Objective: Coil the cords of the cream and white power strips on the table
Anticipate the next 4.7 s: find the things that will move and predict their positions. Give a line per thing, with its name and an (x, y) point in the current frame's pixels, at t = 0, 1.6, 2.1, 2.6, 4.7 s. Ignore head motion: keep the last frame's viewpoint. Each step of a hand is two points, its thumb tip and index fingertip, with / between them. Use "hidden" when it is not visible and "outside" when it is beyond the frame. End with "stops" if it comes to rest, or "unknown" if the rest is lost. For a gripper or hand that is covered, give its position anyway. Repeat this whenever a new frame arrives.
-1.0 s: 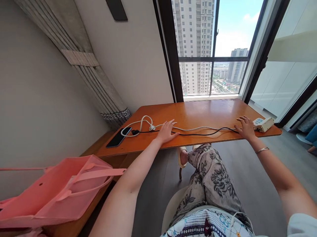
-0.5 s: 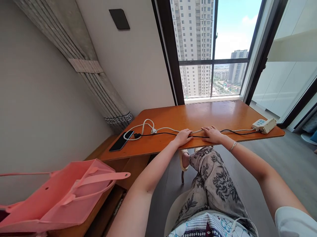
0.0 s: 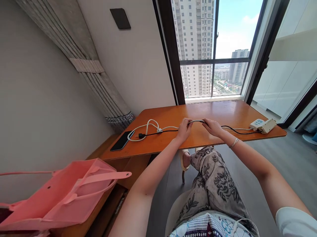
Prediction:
cream and white power strips with cords: (263, 125) (226, 129) (225, 130) (225, 130) (201, 138)
left hand: (192, 122)/(193, 123) (180, 124)/(180, 115) (202, 128)/(194, 113) (213, 123)/(210, 123) (192, 110)/(196, 123)
right hand: (202, 124)/(201, 123) (230, 36)/(219, 49) unknown

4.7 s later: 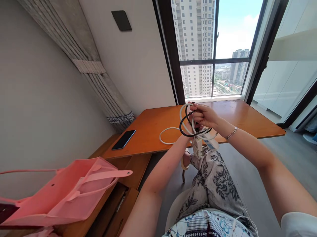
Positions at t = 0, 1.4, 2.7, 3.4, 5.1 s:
left hand: (192, 110)/(196, 123) (199, 119)/(198, 125) (204, 120)/(197, 117) (202, 120)/(194, 115) unknown
right hand: (191, 105)/(191, 105) (209, 116)/(202, 122) (209, 121)/(215, 118) (209, 118)/(208, 118) (205, 118)/(207, 118)

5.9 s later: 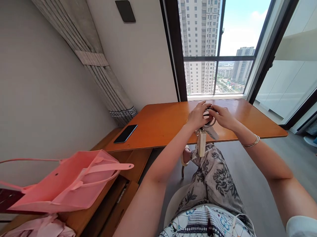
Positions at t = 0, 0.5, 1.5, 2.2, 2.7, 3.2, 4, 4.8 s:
cream and white power strips with cords: (205, 130) (209, 132) (195, 111) (174, 114) (172, 117) (169, 119) (158, 119) (152, 121)
left hand: (211, 118)/(212, 106) (215, 123)/(212, 110) (192, 106)/(191, 104) (172, 106)/(171, 107) (166, 109)/(168, 110) (175, 121)/(166, 113) (160, 127)/(152, 116) (188, 127)/(186, 124)
right hand: (207, 109)/(208, 114) (214, 95)/(216, 105) (204, 72)/(204, 83) (183, 113)/(186, 109) unknown

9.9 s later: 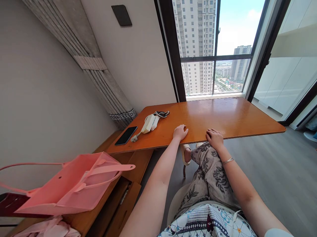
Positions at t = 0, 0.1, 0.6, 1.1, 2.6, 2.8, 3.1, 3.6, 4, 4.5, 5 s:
cream and white power strips with cords: (152, 122) (152, 122) (152, 122) (152, 122) hidden (155, 119) (162, 118) (188, 122) (192, 124) (186, 126) (186, 126)
left hand: (187, 129)/(186, 127) (187, 129)/(186, 127) (187, 129)/(187, 127) (175, 124)/(173, 120) unknown
right hand: (206, 134)/(205, 132) (206, 134)/(205, 132) (207, 134)/(205, 132) (206, 134)/(205, 132) (206, 135)/(205, 133) (206, 135)/(205, 133) (206, 135)/(205, 133) (205, 126)/(208, 120) (204, 125)/(204, 118) (204, 126)/(204, 120) (203, 127)/(203, 120)

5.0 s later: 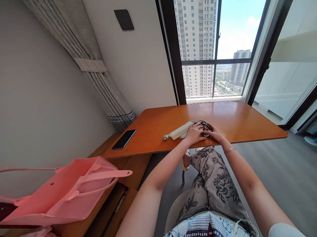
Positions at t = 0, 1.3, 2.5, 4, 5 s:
left hand: (206, 139)/(205, 134) (204, 136)/(200, 121) (200, 125)/(199, 118) (199, 122)/(200, 119) (208, 124)/(210, 117)
right hand: (204, 132)/(204, 124) (204, 134)/(205, 124) (210, 130)/(208, 126) (207, 128)/(209, 128) (202, 125)/(200, 119)

